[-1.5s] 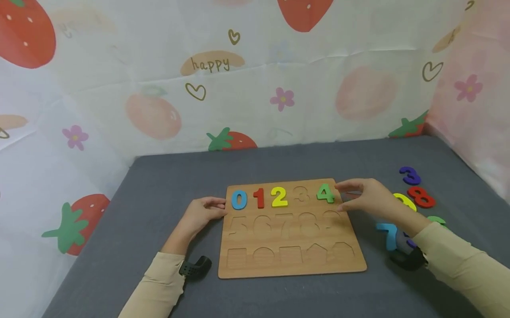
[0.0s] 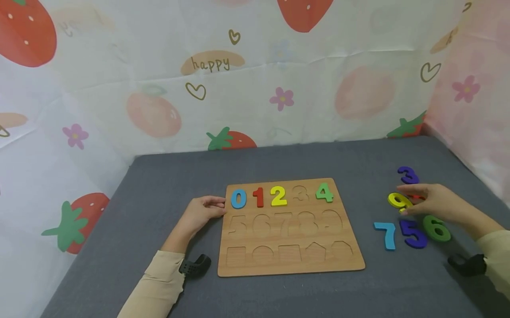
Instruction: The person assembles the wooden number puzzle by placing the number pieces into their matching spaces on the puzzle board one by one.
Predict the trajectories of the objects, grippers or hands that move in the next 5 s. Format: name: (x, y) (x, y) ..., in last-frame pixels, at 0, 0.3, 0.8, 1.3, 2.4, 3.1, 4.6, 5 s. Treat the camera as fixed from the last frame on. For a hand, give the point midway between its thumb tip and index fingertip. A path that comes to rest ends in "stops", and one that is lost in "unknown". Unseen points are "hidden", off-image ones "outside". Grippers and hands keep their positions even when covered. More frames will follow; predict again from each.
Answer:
yellow number 9 piece: (401, 202) (400, 203) (398, 203) (388, 197) (335, 216) (333, 219) stops
right hand: (384, 197) (385, 199) (383, 198) (373, 193) (323, 213) (321, 216) (354, 199) (381, 193)

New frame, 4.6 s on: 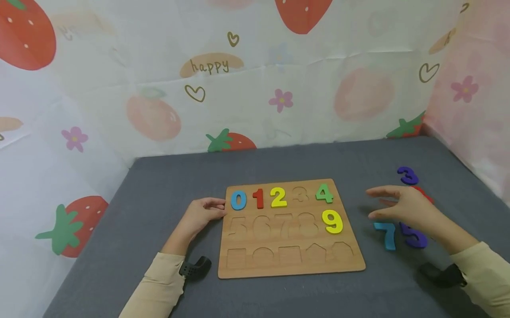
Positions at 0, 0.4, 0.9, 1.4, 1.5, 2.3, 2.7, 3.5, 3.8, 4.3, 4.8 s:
red number 8 piece: (423, 193) (423, 193) (423, 193) (418, 197) (418, 197) (412, 195) (391, 193) (340, 202) (328, 207) (313, 213) (310, 218)
right hand: (355, 200) (382, 193) (396, 196) (401, 197) (403, 196) (398, 193) (376, 191) (329, 199) (319, 203) (305, 209) (301, 213)

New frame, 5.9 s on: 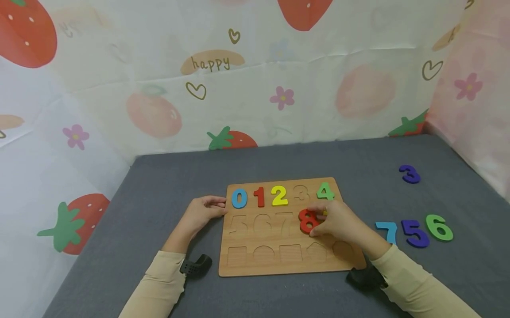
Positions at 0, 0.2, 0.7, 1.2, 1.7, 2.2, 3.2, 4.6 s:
light blue number 7 piece: (389, 231) (389, 231) (389, 231) (389, 231) (389, 231) (389, 231) (390, 232) (298, 220)
right hand: (301, 217) (301, 218) (307, 209) (348, 209) (380, 212) (381, 225) (375, 230) (290, 216)

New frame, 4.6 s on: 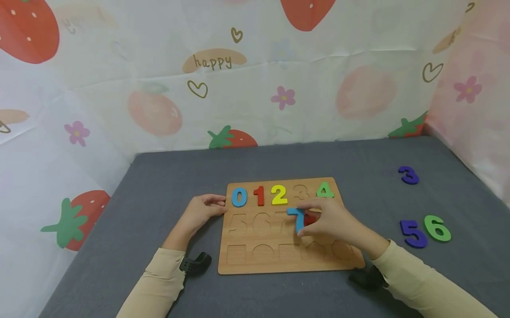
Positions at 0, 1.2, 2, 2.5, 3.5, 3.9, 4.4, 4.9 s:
light blue number 7 piece: (298, 219) (285, 221) stops
right hand: (290, 215) (276, 220) (290, 209) (328, 209) (385, 214) (393, 221) (397, 228) (396, 227)

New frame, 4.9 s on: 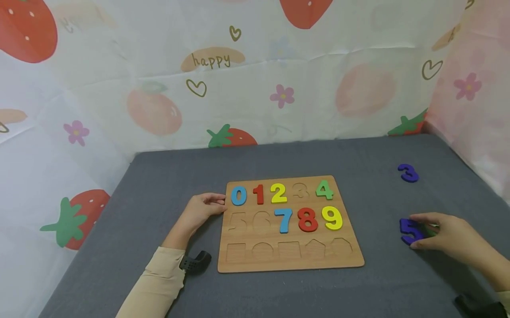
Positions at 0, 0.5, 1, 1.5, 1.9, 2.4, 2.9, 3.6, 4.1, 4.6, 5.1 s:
purple number 5 piece: (412, 231) (370, 216) (311, 215) (273, 224) (253, 221) (239, 222) stops
right hand: (395, 225) (356, 213) (301, 212) (267, 219) (248, 218) (235, 217) (233, 218) (237, 213) (287, 195) (340, 175) (370, 163)

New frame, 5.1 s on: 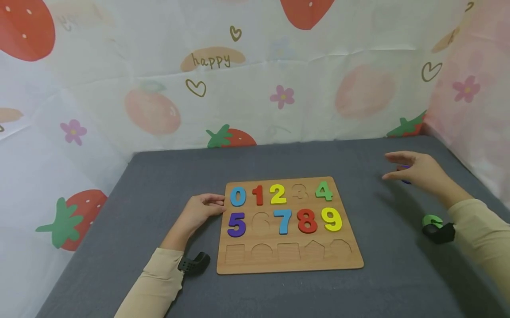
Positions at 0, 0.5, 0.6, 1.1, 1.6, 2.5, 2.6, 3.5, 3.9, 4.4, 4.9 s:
purple number 3 piece: (404, 173) (404, 173) (404, 173) (407, 173) (407, 174) (353, 175) (346, 176) (310, 185) (303, 189) stops
right hand: (370, 165) (387, 166) (389, 167) (391, 172) (392, 173) (339, 175) (334, 176) (300, 184) (293, 188) stops

